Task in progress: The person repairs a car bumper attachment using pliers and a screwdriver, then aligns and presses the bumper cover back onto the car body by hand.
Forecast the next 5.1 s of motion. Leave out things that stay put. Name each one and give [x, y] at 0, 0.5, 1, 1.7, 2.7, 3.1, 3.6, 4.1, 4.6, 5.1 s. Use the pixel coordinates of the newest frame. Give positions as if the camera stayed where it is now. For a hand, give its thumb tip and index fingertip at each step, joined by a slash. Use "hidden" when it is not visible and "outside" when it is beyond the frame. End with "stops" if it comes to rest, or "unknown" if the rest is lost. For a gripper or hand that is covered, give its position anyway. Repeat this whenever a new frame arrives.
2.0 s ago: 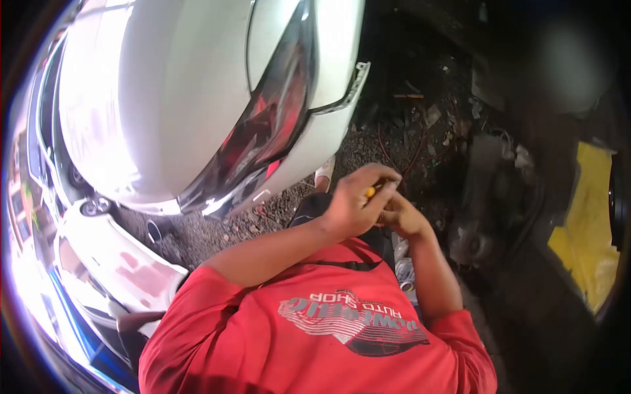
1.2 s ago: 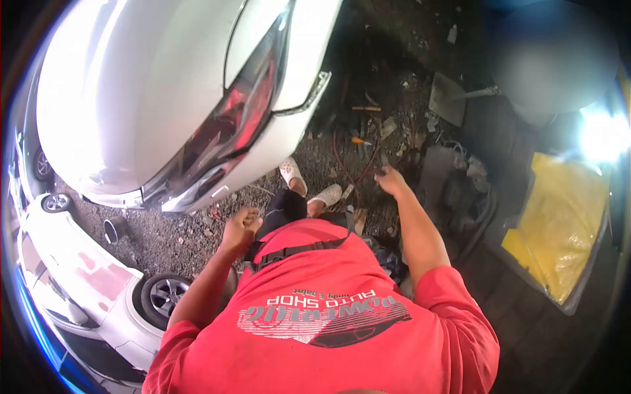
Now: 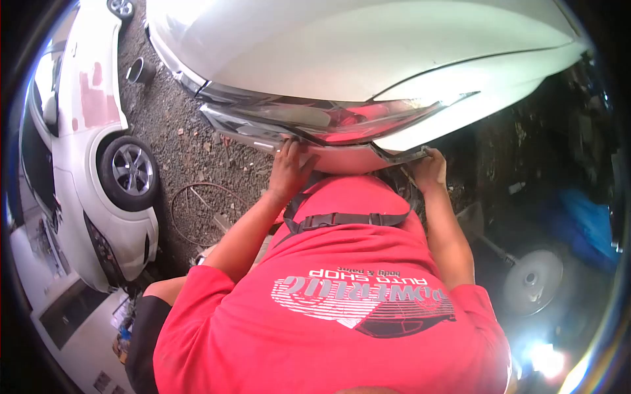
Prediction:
white car bumper cover: [340, 161] [340, 161] [354, 158] [356, 158] [387, 147] [365, 160] [349, 158] [346, 159] [341, 158] [341, 162]
left hand: [318, 158]/[304, 150] [324, 155]/[304, 144] [333, 153]/[306, 145] [336, 149]/[328, 148] [384, 190]/[385, 185] [375, 208]/[373, 202] [362, 6]/outside [375, 19]/outside [372, 16]/outside [360, 12]/outside
right hand: [422, 147]/[413, 147] [408, 154]/[411, 144] [402, 159]/[428, 137] [401, 158]/[427, 144] [400, 166]/[420, 155] [384, 177]/[404, 154] [368, 149]/[416, 155] [373, 152]/[419, 152] [368, 157]/[404, 157] [352, 181]/[374, 149]

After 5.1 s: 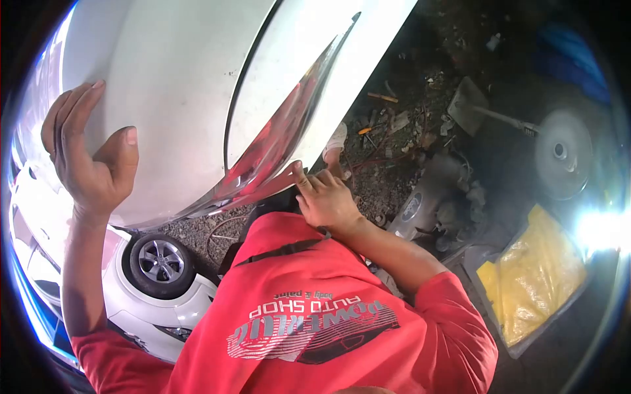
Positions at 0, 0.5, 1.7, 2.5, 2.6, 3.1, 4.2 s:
white car bumper cover: [283, 180] [274, 180] [270, 171] stops
right hand: [302, 199]/[297, 160] [299, 201]/[301, 160] [345, 125]/[338, 112] [332, 128]/[323, 115] [333, 123]/[326, 109] [336, 112]/[335, 109] [341, 101]/[331, 103]

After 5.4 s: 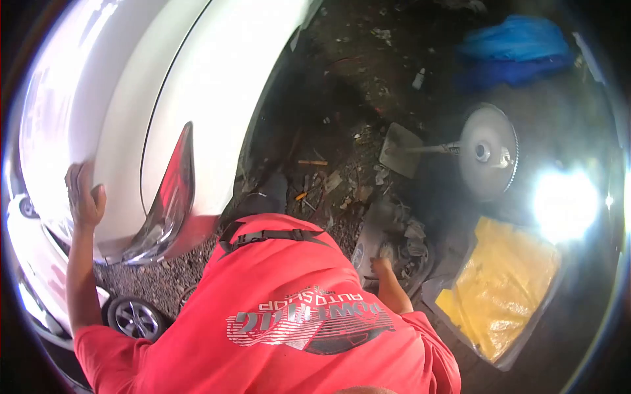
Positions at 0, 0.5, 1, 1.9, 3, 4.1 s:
left hand: [97, 182]/[87, 162] [327, 68]/[330, 57] outside [355, 1]/[351, 5] outside outside
right hand: [367, 256]/[368, 262] [370, 135]/[372, 134] [421, 77]/[419, 77] outside outside outside

